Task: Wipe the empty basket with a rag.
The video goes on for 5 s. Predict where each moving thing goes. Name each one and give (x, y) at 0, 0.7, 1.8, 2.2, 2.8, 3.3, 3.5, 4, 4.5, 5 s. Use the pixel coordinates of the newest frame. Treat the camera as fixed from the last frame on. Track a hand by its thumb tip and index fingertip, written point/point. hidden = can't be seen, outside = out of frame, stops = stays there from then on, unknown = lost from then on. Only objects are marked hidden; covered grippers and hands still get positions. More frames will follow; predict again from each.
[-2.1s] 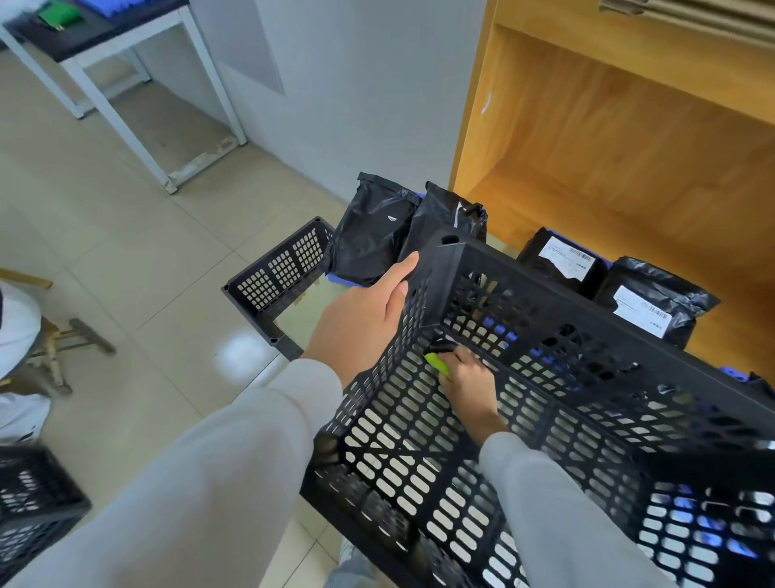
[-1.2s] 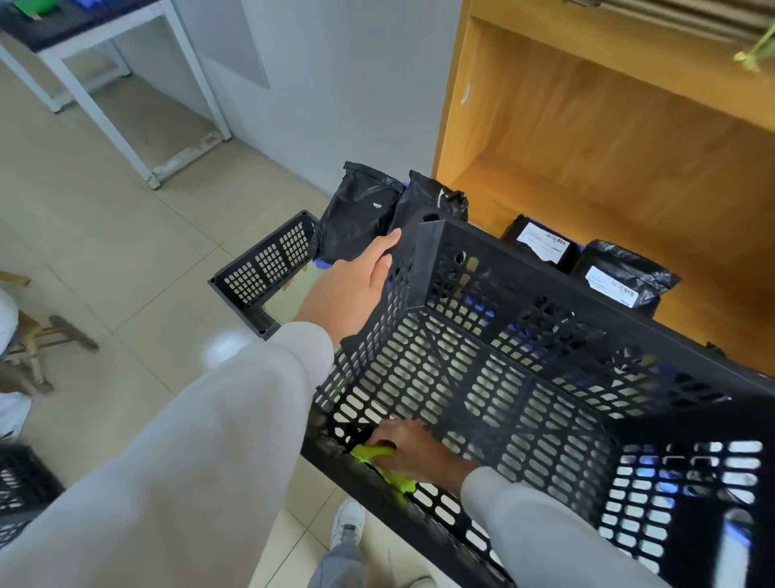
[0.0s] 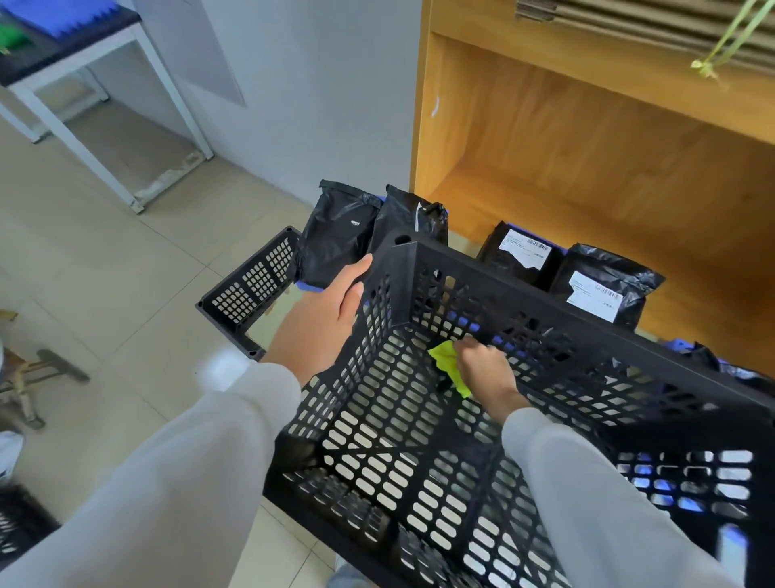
large black plastic basket: (503, 436) (510, 446) (522, 461) (522, 454) (517, 452) (515, 455) (514, 459) (516, 467) (520, 461) (519, 456)
lime green rag: (449, 366) (432, 386) (421, 492) (453, 408) (484, 380) (455, 425) (435, 469) (455, 547) (488, 446) (505, 386)
right hand: (475, 375)/(467, 363) (435, 400)/(430, 379) (413, 482)/(409, 467) (455, 400)/(454, 384) (508, 404)/(498, 388) (466, 441)/(459, 421) (441, 481)/(433, 462) (433, 541)/(432, 521) (489, 433)/(487, 418) (532, 401)/(523, 397)

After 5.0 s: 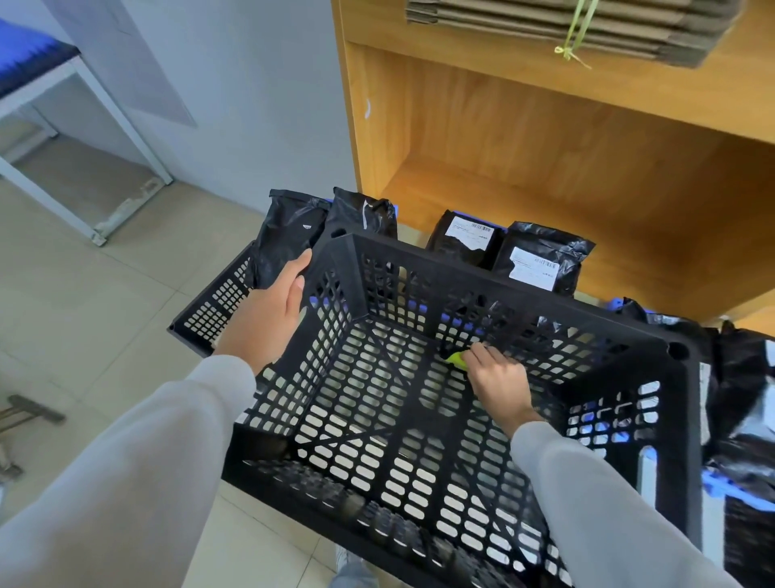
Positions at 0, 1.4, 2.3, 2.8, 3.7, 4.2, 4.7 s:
large black plastic basket: (454, 412) (435, 424) (426, 447) (426, 447) (444, 423) (459, 405) (456, 418)
lime green rag: (458, 360) (424, 486) (416, 399) (459, 399) (493, 362) (498, 379) (488, 446)
left hand: (302, 283)/(312, 256) (296, 286)/(300, 251) (403, 412)/(421, 375) (461, 400)/(471, 383) (471, 360)/(480, 346) (450, 375)/(481, 370) (458, 430)/(480, 431)
right hand: (484, 371)/(474, 367) (405, 476)/(405, 454) (430, 391)/(435, 385) (485, 399)/(490, 395) (664, 443)/(729, 386) stops

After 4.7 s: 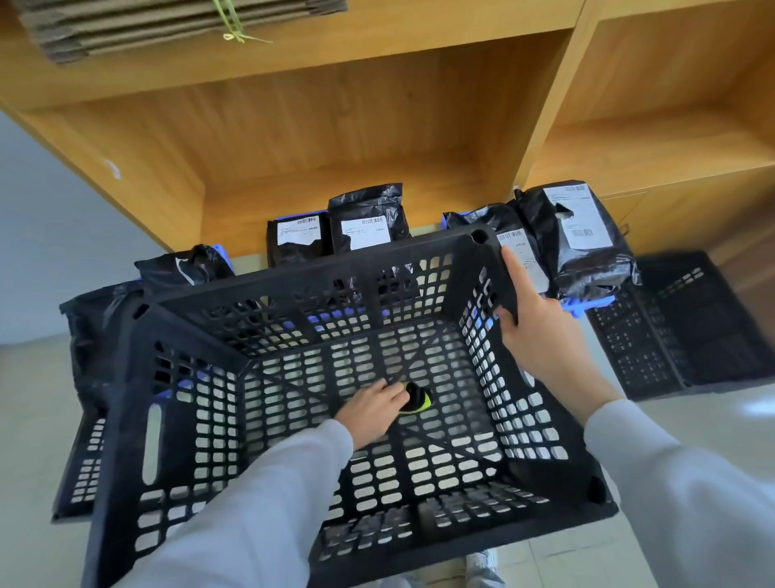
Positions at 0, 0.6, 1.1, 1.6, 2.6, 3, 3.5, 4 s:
large black plastic basket: (345, 406) (349, 400) (344, 403) (340, 395) (340, 397) (338, 398) (338, 390) (336, 397)
lime green rag: (415, 399) (415, 491) (401, 403) (419, 335) (451, 481) (428, 400) (437, 331) (459, 367)
left hand: (386, 404)/(403, 392) (420, 487)/(424, 469) (403, 391)/(404, 389) (386, 329)/(403, 323) (458, 476)/(454, 467) (436, 389)/(435, 385) (410, 320)/(432, 314) (444, 375)/(465, 366)

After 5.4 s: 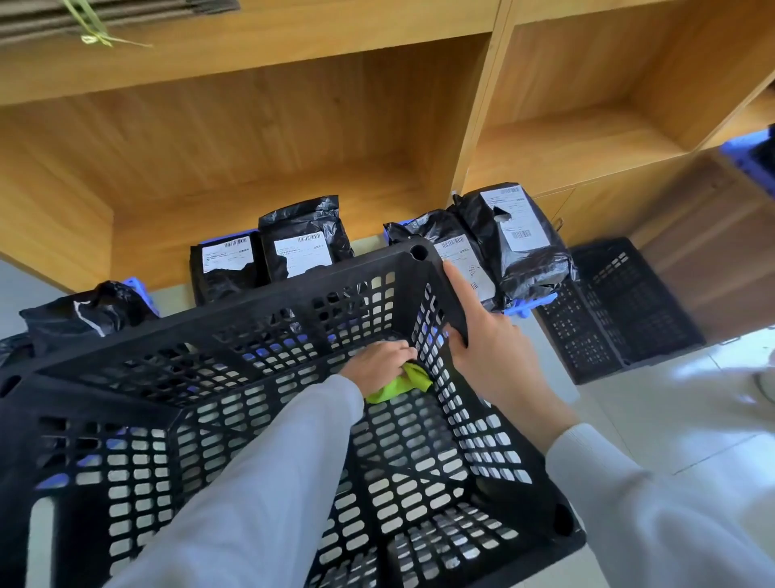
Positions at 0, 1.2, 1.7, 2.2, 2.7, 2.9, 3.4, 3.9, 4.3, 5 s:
large black plastic basket: (285, 436) (289, 455) (289, 511) stops
lime green rag: (401, 383) (364, 405) (353, 455) (314, 452) (291, 453) (284, 455) (276, 484) (273, 481) (270, 489) (279, 489)
left hand: (399, 364)/(414, 356) (363, 389)/(340, 356) (352, 441)/(321, 448) (267, 467)/(264, 449) (226, 473)/(254, 435) (255, 471)/(248, 451) (277, 471)/(270, 445) (189, 461)/(165, 461) (96, 512)/(93, 485) (104, 504)/(87, 484)
right hand: (451, 325)/(454, 257) (452, 332)/(447, 276) (352, 430)/(372, 450) (336, 402)/(332, 400) (306, 408)/(331, 383) (297, 428)/(285, 427) (271, 443)/(259, 459) (342, 414)/(301, 368) (369, 380)/(364, 376) (372, 368)/(423, 363)

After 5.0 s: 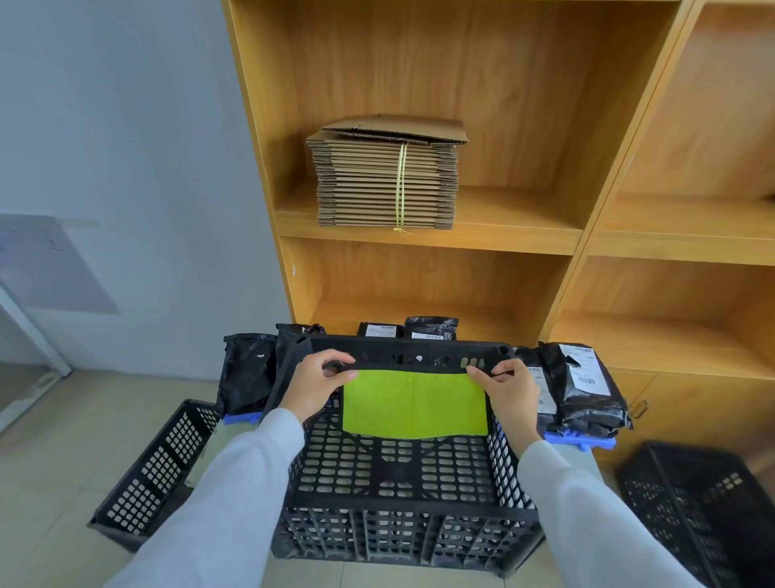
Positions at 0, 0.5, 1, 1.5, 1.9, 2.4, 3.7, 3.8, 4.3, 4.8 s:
lime green rag: (414, 404) (405, 405) (407, 415) (400, 423) (401, 411) (425, 392) (585, 420) (578, 438) (543, 472) (552, 485)
left hand: (357, 374)/(356, 364) (377, 379)/(372, 382) (401, 383)/(394, 391) (391, 383)/(389, 394) (393, 375)/(379, 367) (414, 372)/(398, 334) (546, 382)/(531, 354) (545, 389)/(527, 358) (532, 386)/(523, 357) (535, 389)/(525, 361)
right hand: (470, 367)/(493, 378) (443, 381)/(445, 372) (406, 389)/(414, 379) (392, 397)/(401, 387) (415, 384)/(430, 375) (448, 373)/(441, 362) (608, 415)/(597, 399) (600, 434)/(588, 418) (567, 482)/(556, 462) (585, 480)/(577, 469)

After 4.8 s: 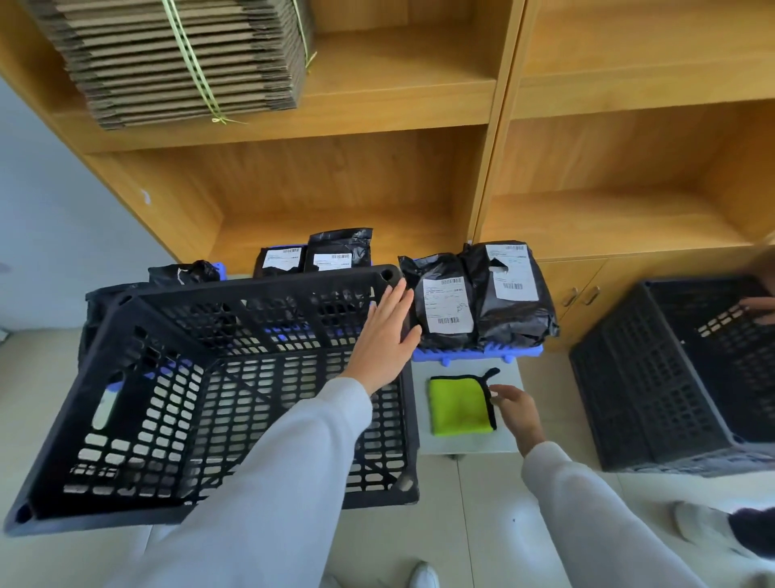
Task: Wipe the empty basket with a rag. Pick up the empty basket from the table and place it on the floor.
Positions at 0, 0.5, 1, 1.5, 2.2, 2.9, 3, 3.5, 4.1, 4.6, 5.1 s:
large black plastic basket: (240, 394) (240, 394) (240, 394) (247, 419) (203, 393) outside outside outside outside outside (15, 401)
left hand: (417, 324)/(410, 287) (319, 345)/(337, 336) (103, 390)/(124, 375) (71, 399)/(80, 384) outside outside outside outside outside outside outside
right hand: (494, 404)/(488, 392) (445, 359)/(440, 352) (402, 364)/(406, 353) (401, 361)/(406, 355) (371, 274)/(361, 263) (55, 246)/(75, 233) (6, 250)/(25, 239) outside outside (6, 302)/(13, 295) (86, 326)/(90, 319)

